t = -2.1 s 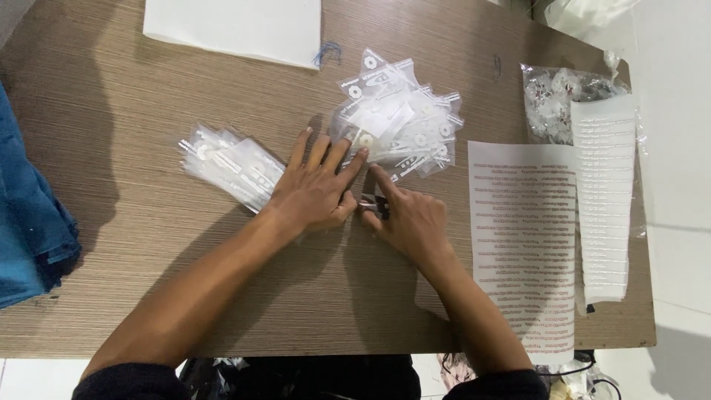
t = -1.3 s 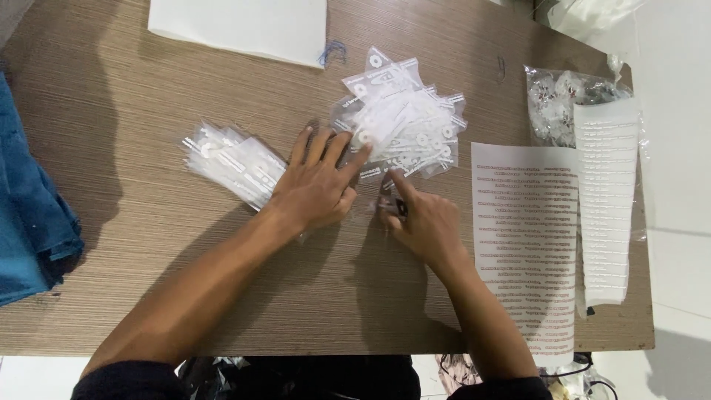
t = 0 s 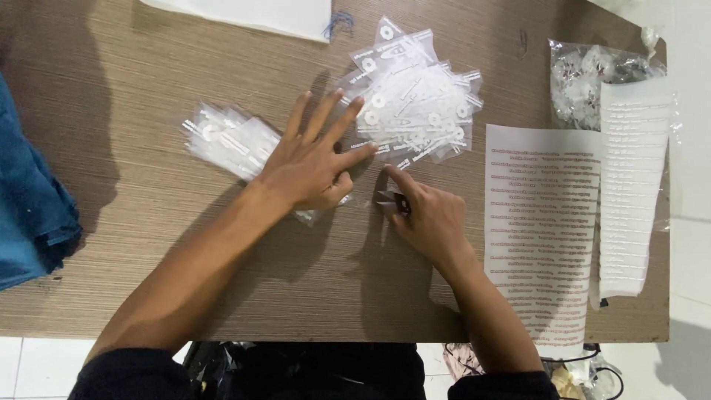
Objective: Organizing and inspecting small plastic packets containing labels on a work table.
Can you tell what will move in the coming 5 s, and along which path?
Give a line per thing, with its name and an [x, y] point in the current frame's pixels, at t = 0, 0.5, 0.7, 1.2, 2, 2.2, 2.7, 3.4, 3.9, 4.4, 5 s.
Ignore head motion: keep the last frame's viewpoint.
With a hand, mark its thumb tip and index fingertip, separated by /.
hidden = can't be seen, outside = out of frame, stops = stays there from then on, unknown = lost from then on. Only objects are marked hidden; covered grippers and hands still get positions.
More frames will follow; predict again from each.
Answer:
black thread snips: [398, 202] [391, 198] [390, 220] [342, 196] [334, 182] [351, 183] [392, 202] [447, 169] [444, 165] [427, 182] [441, 174]
clear printed label: hidden hidden hidden hidden hidden hidden [331, 128] [376, 191] [379, 201] [360, 214] [384, 202]
left hand: [344, 182]/[374, 150] [344, 176]/[371, 143] [339, 163]/[376, 129] [280, 102]/[317, 74] [216, 65]/[277, 49] [170, 55]/[230, 23] [345, 107]/[332, 139] [370, 156]/[385, 159] [369, 152]/[382, 159] [377, 163]/[378, 176] [358, 200]/[369, 203]
right hand: [392, 210]/[386, 169] [384, 205]/[388, 157] [377, 230]/[376, 206] [310, 207]/[326, 158] [314, 184]/[316, 155] [322, 181]/[330, 153] [346, 184]/[375, 150] [401, 157]/[409, 147] [406, 161]/[409, 150] [383, 191]/[392, 147] [397, 172]/[404, 163]

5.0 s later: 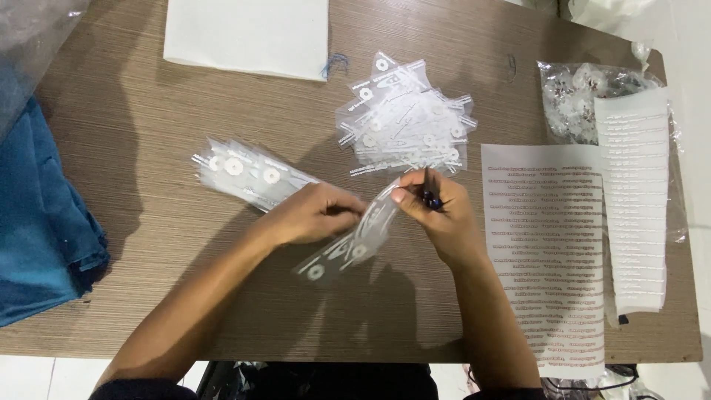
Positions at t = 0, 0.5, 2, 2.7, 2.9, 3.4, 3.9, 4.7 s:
black thread snips: [429, 193] [429, 193] [388, 199] [385, 199] [405, 204] [476, 160] [393, 213] [429, 196]
clear printed label: [378, 222] [363, 229] [355, 231] [356, 233] [354, 231] [413, 156] [410, 134] hidden
clear printed label: [331, 259] [349, 239] [349, 240] [349, 240] [349, 240] [349, 240] [357, 239] [363, 233]
left hand: [354, 221]/[365, 223] [373, 206]/[376, 209] [377, 206]/[381, 210] [376, 212]/[380, 216] [371, 190]/[374, 195] [361, 172]/[365, 189] [355, 192]/[359, 181] [374, 225]/[377, 214]
right hand: [388, 194]/[395, 185] [413, 184]/[397, 187] [390, 197]/[397, 228] [390, 196]/[395, 228] [383, 208]/[388, 220] [456, 154]/[452, 161] [387, 224]/[384, 201] [388, 213]/[403, 173]

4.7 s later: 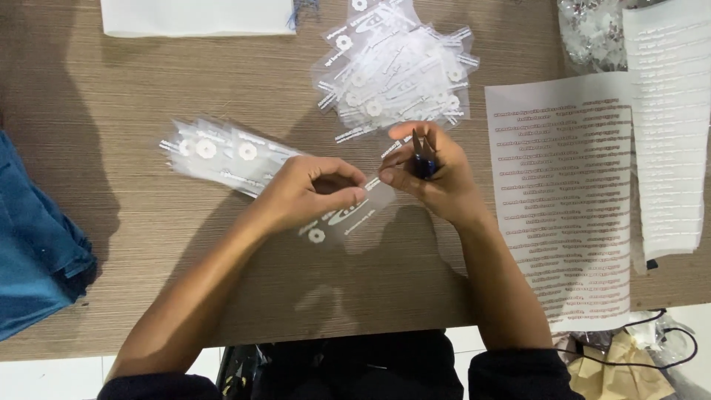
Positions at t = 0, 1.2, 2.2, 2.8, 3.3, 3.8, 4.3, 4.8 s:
black thread snips: [423, 157] [374, 163] [394, 168] [493, 112] [426, 149] [437, 146] [428, 162] [422, 155]
narrow stack of clear labels: [231, 159] [231, 159] [231, 159] [231, 159] [259, 167] [250, 166] [208, 166] [208, 166]
clear printed label: [347, 210] [332, 208] [332, 214] [394, 97] [396, 73] hidden hidden hidden
clear printed label: hidden hidden hidden hidden hidden hidden [329, 151] [363, 186]
left hand: [362, 197]/[366, 184] [359, 174]/[364, 167] [358, 181]/[364, 173] [279, 103]/[289, 101] [303, 195]/[303, 145] [294, 164]/[305, 135] [321, 167]/[332, 137] [360, 171]/[363, 157]
right hand: [379, 181]/[391, 133] [381, 160]/[384, 193] [372, 175]/[384, 188] [464, 101]/[465, 101] [401, 135]/[396, 145] [413, 124]/[407, 136] [398, 145]/[391, 143] [381, 161]/[378, 152]

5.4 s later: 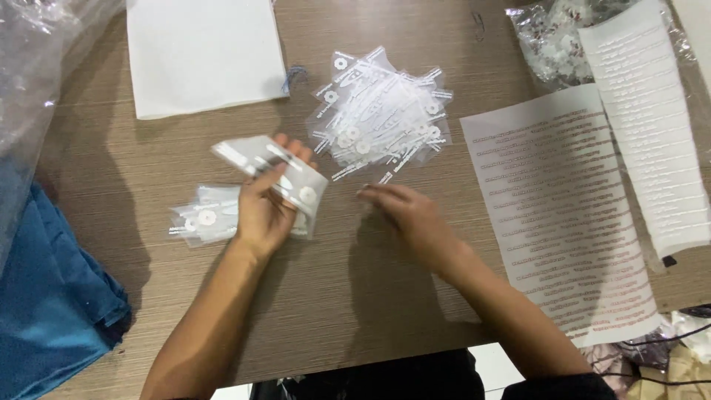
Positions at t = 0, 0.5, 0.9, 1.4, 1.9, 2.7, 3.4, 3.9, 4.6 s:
black thread snips: hidden hidden hidden hidden [396, 304] [386, 204] [410, 189] [432, 183] [436, 178]
clear printed label: [274, 176] [279, 176] [278, 177] [283, 179] [293, 183] [327, 179] [351, 162] [375, 147] [391, 138]
left hand: [287, 165]/[285, 137] [295, 165]/[296, 140] [291, 167]/[298, 143] [290, 168]/[302, 146] [277, 175]/[312, 142] [300, 191]/[322, 150] [338, 198]/[321, 150] stops
right hand: [377, 205]/[361, 197] [356, 292]/[340, 276] [374, 316]/[344, 277] [405, 317]/[365, 281] [363, 304]/[355, 279] [356, 198]/[357, 205] [372, 188]/[375, 184] [398, 178]/[400, 175] [405, 172]/[407, 172]

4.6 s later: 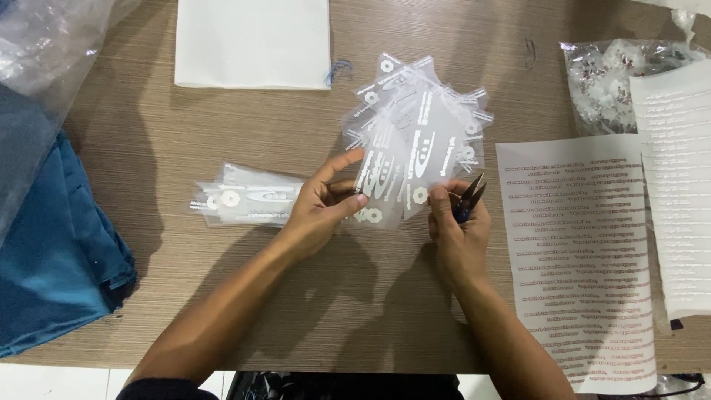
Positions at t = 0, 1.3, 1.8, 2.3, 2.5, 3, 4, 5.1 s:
black thread snips: [468, 201] [433, 218] [429, 218] [423, 218] [415, 226] [402, 211] [395, 216] [403, 216]
clear printed label: [433, 153] [423, 118] hidden hidden hidden hidden hidden hidden
clear printed label: [381, 178] [369, 232] [363, 242] [358, 251] stops
left hand: [366, 199]/[360, 149] [386, 223]/[392, 220] [384, 208]/[388, 207] [388, 224]/[394, 223] [386, 219]/[393, 219] [387, 215]/[394, 218] [387, 219]/[394, 222] [391, 220]/[396, 223]
right hand: [438, 189]/[438, 189] [399, 217]/[401, 221] [398, 217]/[395, 219] [399, 213]/[396, 219] [422, 204]/[404, 222] [407, 209]/[410, 243] [403, 218]/[409, 247] [409, 207]/[403, 231]

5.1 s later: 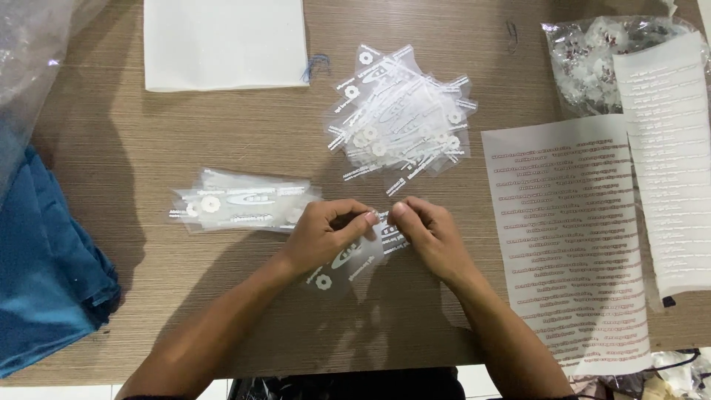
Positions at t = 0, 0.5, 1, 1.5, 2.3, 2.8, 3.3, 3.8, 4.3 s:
black thread snips: [389, 212] [406, 219] [421, 199] [424, 206] [442, 195] [441, 196] [413, 214] [444, 190] [430, 200]
clear printed label: [348, 251] [356, 256] [359, 249] [365, 227] [374, 187] [345, 216] [358, 266] [375, 218] [366, 224]
left hand: [377, 218]/[383, 220] [382, 223]/[383, 220] [377, 211]/[379, 211] [367, 199]/[375, 210] [345, 210]/[341, 152] [345, 196]/[338, 170] [377, 259]/[376, 207] [334, 188]/[330, 200] [331, 182]/[323, 140]
right hand: [394, 203]/[390, 228] [390, 222]/[382, 216] [406, 199]/[400, 215] [387, 209]/[392, 213] [418, 183]/[418, 188] [418, 188]/[411, 206] [376, 215]/[379, 211] [418, 188]/[415, 190] [406, 197]/[403, 194]

